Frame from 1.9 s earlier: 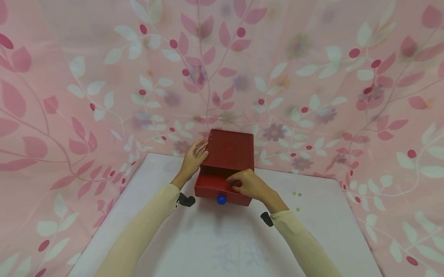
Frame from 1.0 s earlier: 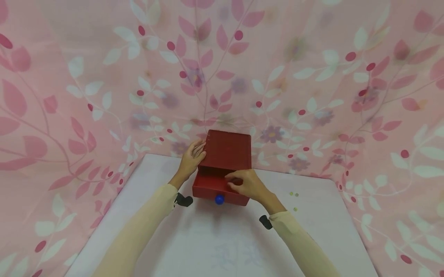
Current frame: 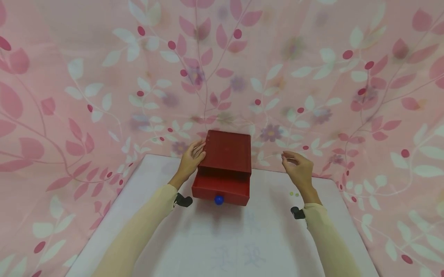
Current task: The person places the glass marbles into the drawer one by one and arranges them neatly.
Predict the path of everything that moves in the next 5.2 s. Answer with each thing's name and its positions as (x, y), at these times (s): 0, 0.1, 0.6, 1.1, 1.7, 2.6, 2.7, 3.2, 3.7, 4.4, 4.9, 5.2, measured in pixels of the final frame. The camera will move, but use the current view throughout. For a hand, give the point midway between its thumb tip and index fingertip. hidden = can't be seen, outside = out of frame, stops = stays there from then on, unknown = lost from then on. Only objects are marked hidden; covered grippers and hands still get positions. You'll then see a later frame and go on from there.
pale green glass marble: (291, 194) (291, 194) hidden hidden hidden hidden hidden hidden (276, 166) (256, 164) (239, 172) (232, 177)
right hand: (282, 156) (287, 158) (289, 176) (288, 188) (289, 194) (290, 192) (290, 188) (285, 174) (275, 167) (255, 165) (238, 172) (231, 179)

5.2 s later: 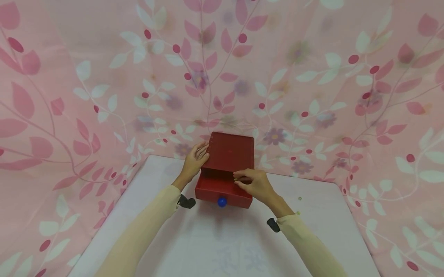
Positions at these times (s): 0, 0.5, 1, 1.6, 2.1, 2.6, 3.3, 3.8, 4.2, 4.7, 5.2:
right hand: (233, 181) (229, 185) (229, 189) (229, 190) (230, 188) (232, 182) (286, 164) (301, 179) (303, 192) (299, 200) (299, 203)

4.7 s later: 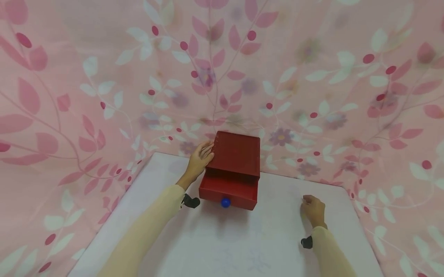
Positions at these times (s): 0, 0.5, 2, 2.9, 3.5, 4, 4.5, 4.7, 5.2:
olive green glass marble: hidden hidden (278, 173) (245, 177) hidden hidden hidden hidden hidden
right hand: (304, 202) (304, 205) (277, 173) (244, 178) (234, 187) (234, 190) (234, 191) (234, 190) (235, 187)

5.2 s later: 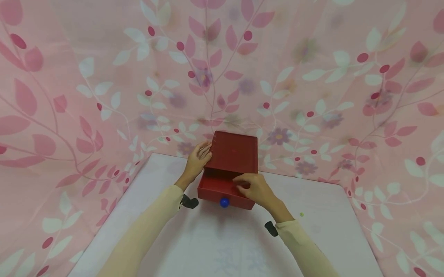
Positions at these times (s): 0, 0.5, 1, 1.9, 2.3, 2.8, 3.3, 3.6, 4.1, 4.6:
light green glass marble: (301, 215) (301, 215) hidden hidden hidden hidden hidden hidden hidden (291, 196)
right hand: (233, 186) (237, 182) (264, 174) (295, 200) (300, 210) (300, 213) (302, 215) (302, 215) (301, 213) (290, 196)

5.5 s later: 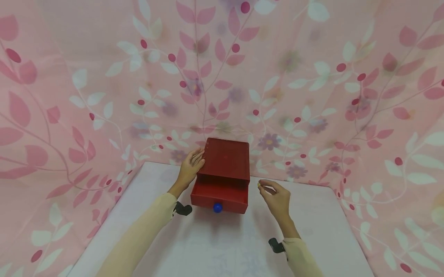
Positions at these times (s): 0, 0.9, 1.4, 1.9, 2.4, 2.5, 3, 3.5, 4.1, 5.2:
light green glass marble: (259, 185) (240, 187) (238, 188) hidden hidden hidden hidden hidden hidden hidden
right hand: (259, 187) (239, 188) (236, 190) (233, 193) (232, 195) (232, 195) (232, 195) (231, 192) (232, 193) (210, 213)

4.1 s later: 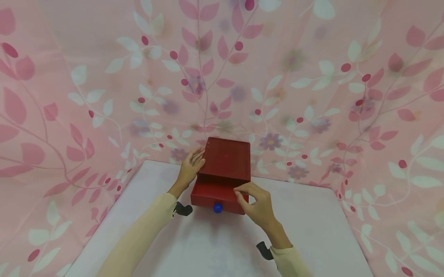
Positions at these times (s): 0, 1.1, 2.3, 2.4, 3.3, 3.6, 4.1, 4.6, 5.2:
red drawer with blue knob: (219, 198) (220, 198) (221, 195) (221, 195) (223, 191) (223, 189) (224, 186) stops
right hand: (233, 194) (211, 214) (214, 211) (214, 211) (216, 203) (216, 200) (217, 195) (218, 191) (217, 190)

